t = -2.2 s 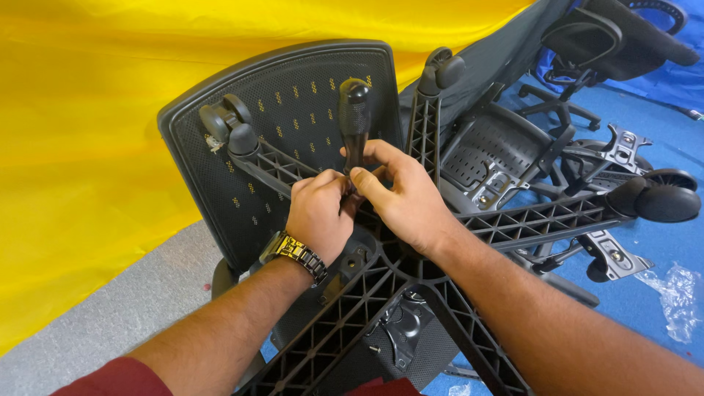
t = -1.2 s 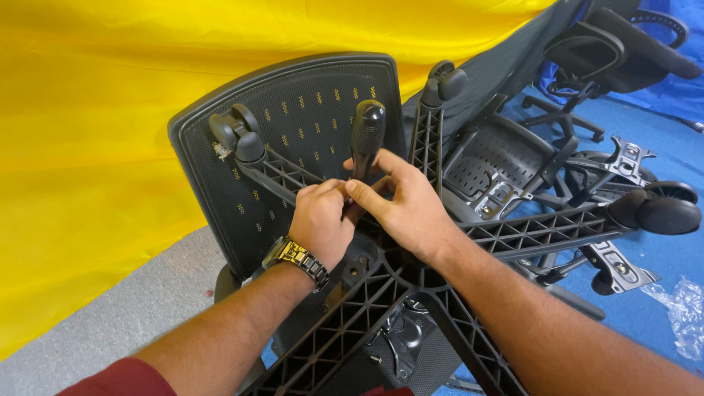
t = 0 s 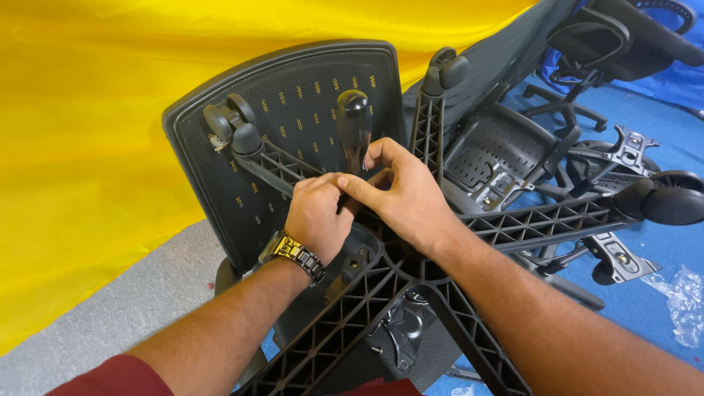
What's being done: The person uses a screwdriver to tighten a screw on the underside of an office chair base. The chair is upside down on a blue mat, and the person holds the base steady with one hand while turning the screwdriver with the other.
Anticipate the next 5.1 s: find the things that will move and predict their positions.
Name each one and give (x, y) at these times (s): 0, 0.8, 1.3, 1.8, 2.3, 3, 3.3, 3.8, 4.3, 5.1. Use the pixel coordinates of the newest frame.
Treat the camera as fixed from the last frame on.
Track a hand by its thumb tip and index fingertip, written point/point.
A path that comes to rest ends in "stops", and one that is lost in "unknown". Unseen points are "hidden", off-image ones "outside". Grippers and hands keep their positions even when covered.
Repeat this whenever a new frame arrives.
black-handled screwdriver: (353, 141) (355, 134) (370, 139) (397, 137) (400, 140) (378, 148) (383, 151) (363, 141) (356, 143) (364, 138)
right hand: (343, 182)/(364, 174) (347, 180)/(345, 160) (353, 180)/(356, 163) (369, 172)/(372, 152) (368, 174)/(371, 153) (358, 185)/(357, 163) (366, 181)/(357, 153) (345, 179)/(367, 176) (343, 182)/(363, 172) (349, 179)/(350, 156)

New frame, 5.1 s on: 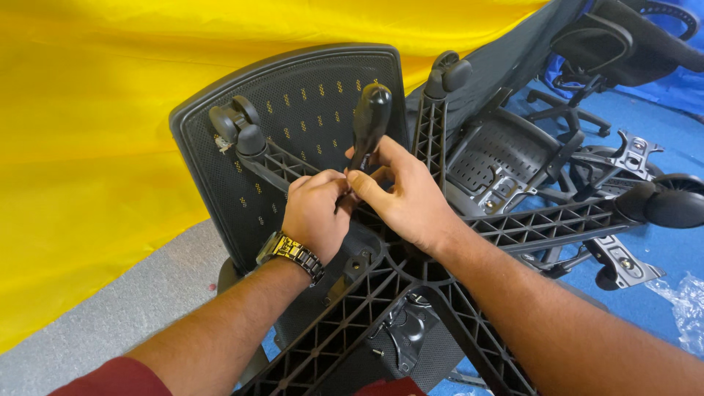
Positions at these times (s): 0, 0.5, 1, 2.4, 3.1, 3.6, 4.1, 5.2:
black-handled screwdriver: (366, 136) (368, 140) (363, 140) (354, 135) (353, 139) (352, 136) (355, 136) (350, 139)
right hand: (351, 177)/(352, 154) (347, 178)/(353, 157) (341, 179)/(368, 166) (348, 174)/(355, 171) (342, 181)/(364, 170) (351, 179)/(358, 167) (348, 179)/(348, 170) (347, 185)/(344, 167)

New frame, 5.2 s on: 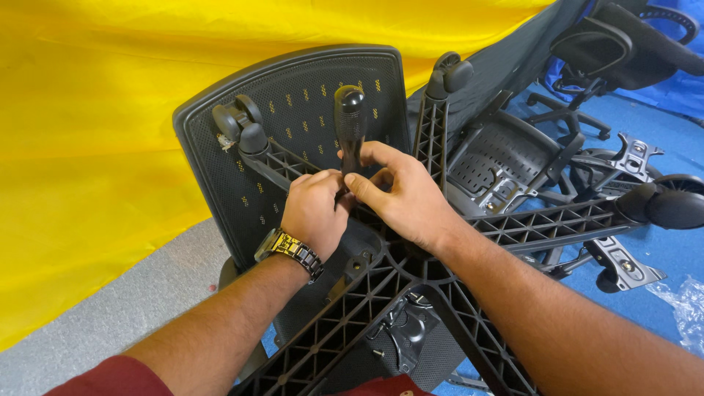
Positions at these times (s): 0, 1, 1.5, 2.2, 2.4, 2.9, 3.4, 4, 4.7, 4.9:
black-handled screwdriver: (351, 137) (360, 140) (359, 145) (352, 138) (351, 137) (354, 138) (355, 139) (349, 136) (354, 145) (364, 154)
right hand: (348, 184)/(345, 166) (345, 184)/(356, 169) (345, 184)/(367, 172) (350, 178)/(349, 160) (348, 179)/(355, 164) (344, 181)/(348, 172) (345, 179)/(345, 169) (349, 180)/(346, 166) (345, 190)/(345, 176) (342, 195)/(367, 180)

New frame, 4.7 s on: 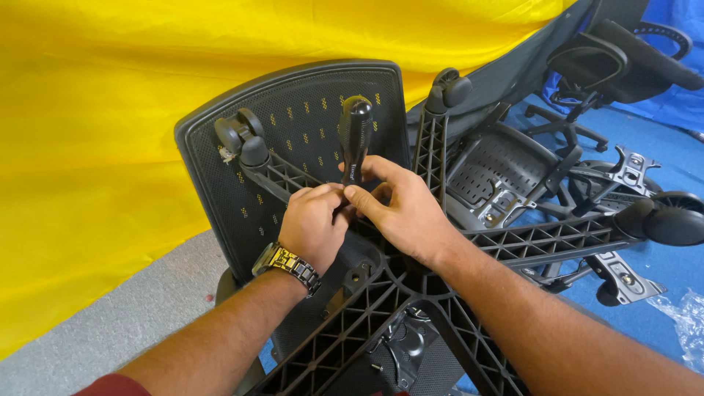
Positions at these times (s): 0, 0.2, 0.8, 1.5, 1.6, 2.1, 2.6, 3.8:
black-handled screwdriver: (354, 148) (364, 157) (358, 152) (351, 142) (349, 140) (354, 137) (357, 138) (351, 134)
right hand: (345, 194)/(345, 179) (342, 198)/(366, 184) (342, 192)/(364, 184) (350, 190)/(350, 164) (350, 186)/(344, 166) (347, 185)/(348, 165) (348, 181)/(345, 172) (348, 182)/(351, 168)

